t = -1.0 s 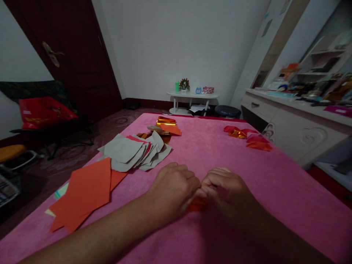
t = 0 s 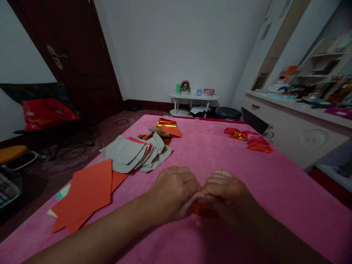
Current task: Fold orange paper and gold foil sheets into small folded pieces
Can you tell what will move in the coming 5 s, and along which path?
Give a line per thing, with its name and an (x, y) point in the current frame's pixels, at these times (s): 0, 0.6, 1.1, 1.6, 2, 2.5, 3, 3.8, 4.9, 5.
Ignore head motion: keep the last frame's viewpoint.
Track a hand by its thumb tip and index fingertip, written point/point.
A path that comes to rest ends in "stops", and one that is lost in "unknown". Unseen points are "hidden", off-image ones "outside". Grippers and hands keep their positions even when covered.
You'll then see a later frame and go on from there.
gold foil sheet with grey back: (203, 207) (196, 192) (196, 208) (198, 188) (200, 176) (197, 169) (199, 172) (195, 178) (206, 172) (207, 171)
left hand: (205, 194)/(193, 198) (190, 174)/(184, 178) (198, 180)/(192, 176) (190, 173)/(180, 175) (180, 157)/(175, 168) (187, 168)/(180, 171) (190, 174)/(189, 172) (185, 167)/(185, 161) (182, 163)/(180, 158) (184, 165)/(184, 164)
right hand: (200, 192)/(208, 207) (209, 180)/(208, 190) (206, 188)/(209, 202) (211, 178)/(211, 189) (214, 169)/(214, 179) (215, 164)/(215, 168) (212, 171)/(209, 169) (205, 177)/(202, 174) (213, 169)/(213, 169) (216, 167)/(216, 171)

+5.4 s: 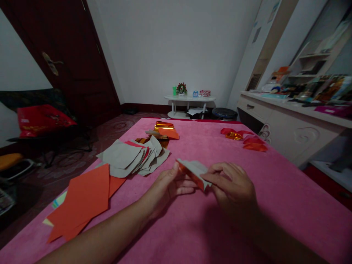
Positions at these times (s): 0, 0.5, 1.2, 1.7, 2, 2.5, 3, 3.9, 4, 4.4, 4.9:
gold foil sheet with grey back: (194, 172) (198, 171) (192, 171) (193, 176) (189, 169) (185, 161) (198, 171) (192, 175) (192, 176) (194, 177) (189, 177)
left hand: (179, 163)/(197, 171) (180, 168)/(190, 165) (190, 178)/(194, 171) (189, 177)/(187, 178) (187, 174)/(187, 169) (185, 172)/(185, 161) (176, 162)/(183, 179) (187, 178)/(186, 163) (186, 178)/(185, 160) (186, 175)/(189, 175) (179, 174)/(184, 174)
right hand: (214, 178)/(203, 179) (216, 177)/(204, 182) (206, 187)/(194, 185) (210, 175)/(209, 166) (209, 169)/(215, 157) (209, 175)/(211, 159) (210, 171)/(207, 171) (205, 176)/(201, 174) (204, 178)/(200, 175) (203, 178)/(207, 165) (206, 177)/(206, 167)

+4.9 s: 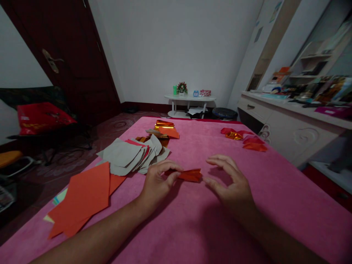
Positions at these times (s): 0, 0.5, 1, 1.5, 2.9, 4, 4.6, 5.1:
gold foil sheet with grey back: (189, 175) (197, 161) (193, 168) (193, 196) (193, 188) (191, 172) (224, 191) (216, 188)
left hand: (179, 173)/(184, 173) (184, 169)/(178, 163) (187, 171)/(193, 175) (190, 189)/(190, 197) (184, 169)/(191, 178) (179, 164)/(187, 168) (210, 230)/(223, 203) (196, 187)/(193, 185)
right hand: (206, 176)/(206, 166) (218, 172)/(214, 175) (201, 190)/(195, 192) (201, 178)/(200, 164) (202, 180)/(198, 174) (204, 175)/(204, 169) (214, 169)/(204, 176) (207, 175)/(205, 166)

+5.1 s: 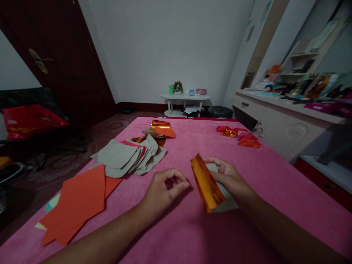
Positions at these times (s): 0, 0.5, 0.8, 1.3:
gold foil sheet with grey back: (212, 185) (197, 188) (197, 176) (195, 182)
left hand: (192, 185)/(189, 184) (186, 189)/(193, 186) (182, 189)/(191, 186) (190, 190)/(180, 204)
right hand: (202, 173)/(201, 164) (201, 175)/(199, 162) (202, 170)/(201, 164) (216, 183)/(205, 172)

